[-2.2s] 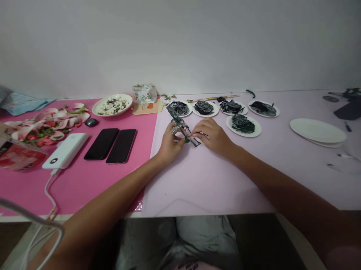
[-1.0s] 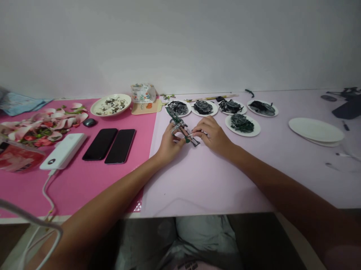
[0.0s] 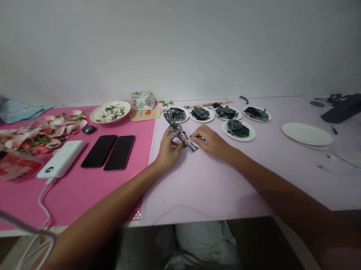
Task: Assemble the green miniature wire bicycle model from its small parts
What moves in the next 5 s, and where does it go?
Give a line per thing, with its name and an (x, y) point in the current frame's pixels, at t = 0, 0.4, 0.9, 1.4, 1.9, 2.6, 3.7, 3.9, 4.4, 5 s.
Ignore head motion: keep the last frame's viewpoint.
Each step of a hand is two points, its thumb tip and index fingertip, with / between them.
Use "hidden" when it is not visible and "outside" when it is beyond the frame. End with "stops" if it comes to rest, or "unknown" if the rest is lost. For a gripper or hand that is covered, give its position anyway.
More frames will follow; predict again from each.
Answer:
right hand: (191, 140)/(195, 143) (193, 141)/(194, 141) (193, 140)/(196, 141) (194, 141)/(195, 141) (190, 140)/(199, 144) (190, 140)/(200, 139) (194, 135)/(201, 141) (194, 136)/(201, 142) (193, 137)/(198, 141) (190, 140)/(187, 141)

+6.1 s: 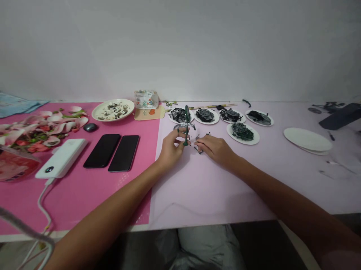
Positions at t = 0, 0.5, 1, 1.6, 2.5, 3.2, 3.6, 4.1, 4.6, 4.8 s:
green miniature bicycle model: (187, 128) (190, 128) (193, 130) (195, 128) (194, 126) (194, 125) (186, 123) (189, 127) stops
small thin screwdriver: (203, 137) (202, 138) (202, 139) (202, 137) (202, 137) (202, 137) (208, 132) stops
left hand: (186, 141)/(187, 140) (183, 141)/(186, 140) (183, 144)/(188, 142) (189, 141)/(189, 132) (188, 140)/(188, 130) (187, 140)/(190, 131) (189, 136)/(183, 133) (195, 142)/(188, 140) stops
right hand: (198, 145)/(195, 147) (197, 139)/(200, 154) (196, 146)/(196, 152) (195, 144)/(195, 147) (195, 139)/(197, 149) (197, 135)/(197, 148) (196, 136)/(206, 141) (196, 139)/(208, 140) (194, 140)/(207, 141) (205, 130)/(207, 141)

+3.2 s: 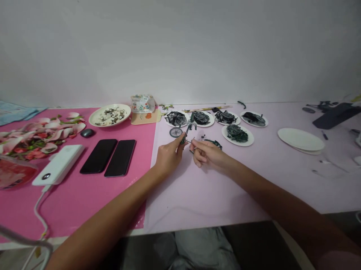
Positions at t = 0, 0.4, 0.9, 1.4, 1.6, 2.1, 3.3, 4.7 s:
green miniature bicycle model: (188, 128) (181, 127) (184, 131) (185, 132) (183, 131) (181, 130) (185, 131) (185, 129)
small thin screwdriver: (196, 140) (203, 135) (205, 135) (205, 136) (204, 134) (200, 137) stops
left hand: (183, 144)/(185, 134) (183, 140)/(179, 137) (190, 145)/(184, 143) (192, 145)/(184, 144) (192, 144)/(183, 143) (187, 143)/(180, 142) stops
right hand: (191, 139)/(192, 151) (191, 140)/(201, 144) (190, 142)/(203, 142) (189, 143)/(202, 143) (199, 134)/(202, 144) (196, 138)/(194, 136) (197, 139)/(194, 138) (195, 141)/(195, 144)

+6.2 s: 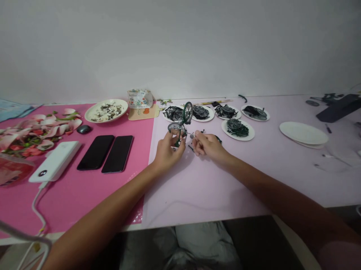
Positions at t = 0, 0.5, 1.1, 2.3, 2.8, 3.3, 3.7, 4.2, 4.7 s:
small thin screwdriver: (196, 133) (198, 133) (196, 135) (197, 137) (195, 138) (193, 141) (195, 142) (198, 140) (200, 136)
left hand: (185, 140)/(180, 138) (186, 140)/(182, 137) (185, 138)/(180, 135) (184, 140)/(185, 135) (183, 141)/(186, 135) (181, 141)/(185, 132) (181, 141)/(185, 133) (185, 140)/(185, 133) (187, 141)/(184, 137)
right hand: (194, 128)/(196, 147) (194, 126)/(202, 143) (194, 134)/(194, 143) (192, 139)/(189, 138) (192, 140)/(188, 138) (189, 142)/(186, 145) (190, 140)/(191, 152) (191, 135)/(192, 149) (195, 134)/(196, 141)

